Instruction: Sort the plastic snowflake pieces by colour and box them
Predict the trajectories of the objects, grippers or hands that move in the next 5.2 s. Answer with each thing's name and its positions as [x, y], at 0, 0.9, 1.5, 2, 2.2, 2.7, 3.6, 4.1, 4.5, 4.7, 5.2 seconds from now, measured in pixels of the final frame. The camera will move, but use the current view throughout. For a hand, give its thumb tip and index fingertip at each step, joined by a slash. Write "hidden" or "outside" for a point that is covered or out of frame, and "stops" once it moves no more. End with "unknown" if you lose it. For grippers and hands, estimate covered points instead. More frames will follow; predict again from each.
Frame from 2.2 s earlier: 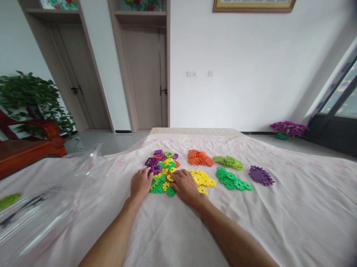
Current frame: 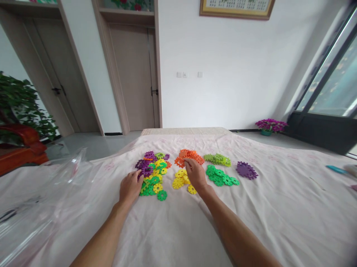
orange snowflake piece: [180, 162] [197, 160] hidden hidden hidden hidden hidden hidden hidden hidden hidden
green snowflake piece: [162, 195] [162, 195] [161, 195] [176, 175] [199, 169] hidden hidden hidden hidden hidden hidden
yellow snowflake piece: [158, 188] [158, 188] [158, 188] [158, 188] [158, 188] [158, 188] [159, 189] [175, 176] hidden hidden hidden
right hand: [186, 163]/[183, 161] [202, 165]/[199, 159] [162, 200]/[165, 189] [179, 173]/[177, 174] [200, 166]/[199, 167] [213, 170]/[210, 169] [158, 195]/[163, 193] [177, 174]/[175, 172] [183, 173]/[181, 173] [182, 174]/[180, 173] [154, 200]/[154, 191]

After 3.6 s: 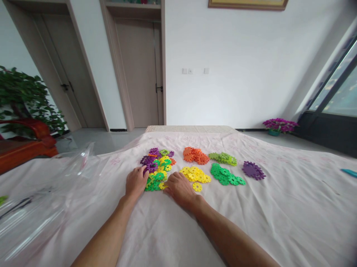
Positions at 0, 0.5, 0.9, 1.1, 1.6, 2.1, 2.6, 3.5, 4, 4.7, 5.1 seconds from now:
yellow snowflake piece: [163, 185] [179, 174] hidden hidden hidden hidden hidden hidden hidden hidden hidden
green snowflake piece: [157, 186] [157, 186] [157, 186] [157, 186] [157, 186] [162, 187] [204, 163] hidden hidden hidden hidden
lime green snowflake piece: hidden hidden hidden hidden hidden hidden hidden hidden hidden [206, 153] [226, 160]
right hand: [163, 191]/[167, 189] [182, 171]/[179, 169] [188, 170]/[186, 170] [187, 172]/[184, 170] [159, 195]/[159, 187] [163, 185]/[166, 188] [209, 160]/[208, 165] [188, 169]/[186, 170] [161, 192]/[157, 188] [207, 158]/[206, 158] [225, 164]/[225, 165]

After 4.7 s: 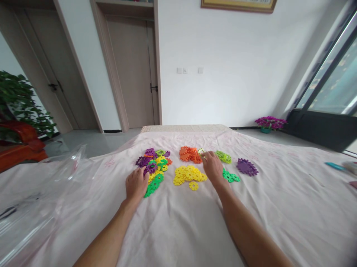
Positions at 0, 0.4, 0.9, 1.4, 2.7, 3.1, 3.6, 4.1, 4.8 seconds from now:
lime green snowflake piece: [201, 151] [221, 158] hidden hidden hidden hidden hidden hidden hidden
green snowflake piece: [159, 178] [159, 178] [159, 178] [159, 178] [160, 178] [194, 160] hidden hidden hidden
right hand: [203, 157]/[201, 156] [220, 162]/[220, 163] [217, 159]/[218, 160] [213, 157]/[206, 154] [162, 178]/[161, 178] [198, 158]/[193, 156] [220, 165]/[216, 163] [173, 172]/[169, 173] [158, 185]/[160, 187]

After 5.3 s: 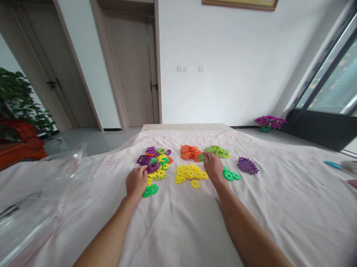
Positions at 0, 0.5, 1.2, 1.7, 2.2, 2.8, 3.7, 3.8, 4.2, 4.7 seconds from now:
lime green snowflake piece: hidden hidden hidden [161, 171] [162, 172] [176, 159] [225, 156] [225, 156] [222, 154] hidden
right hand: [206, 156]/[202, 153] [222, 161]/[219, 159] [174, 175]/[170, 175] [162, 184]/[159, 178] [165, 178]/[163, 179] [181, 157]/[179, 160] [225, 159]/[225, 158] [225, 158]/[225, 157] [223, 158]/[221, 154] [179, 170]/[174, 170]

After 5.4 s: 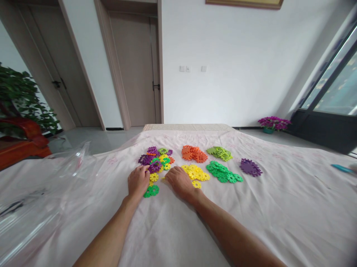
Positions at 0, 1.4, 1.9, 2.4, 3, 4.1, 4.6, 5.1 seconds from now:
yellow snowflake piece: hidden [158, 177] [162, 180] [172, 173] hidden hidden hidden hidden
green snowflake piece: [155, 190] [155, 190] [155, 190] [155, 190] [155, 190] [160, 195] [161, 192] [189, 164]
right hand: [165, 178]/[167, 181] [162, 187]/[159, 177] [161, 188]/[163, 181] [174, 171]/[173, 171] [190, 166]/[187, 165] [161, 201]/[163, 191] [164, 197]/[163, 188] [191, 162]/[188, 162]

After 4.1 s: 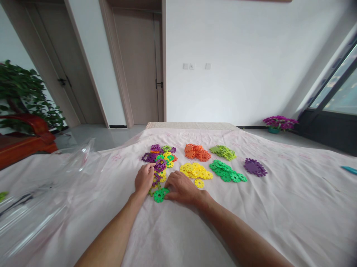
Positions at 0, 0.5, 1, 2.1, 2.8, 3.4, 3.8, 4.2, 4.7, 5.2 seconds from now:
green snowflake piece: [165, 192] [165, 189] [193, 162] hidden hidden hidden hidden hidden hidden hidden
green snowflake piece: [158, 196] [158, 196] [158, 196] [158, 196] [163, 191] [211, 159] [223, 162] hidden hidden hidden
right hand: [164, 198]/[166, 189] [167, 194]/[166, 186] [195, 160]/[192, 161] [188, 165]/[186, 167] [162, 194]/[165, 191] [212, 158]/[210, 157] [223, 161]/[224, 158] [193, 163]/[191, 163] [163, 191]/[165, 187] [161, 188]/[163, 188]

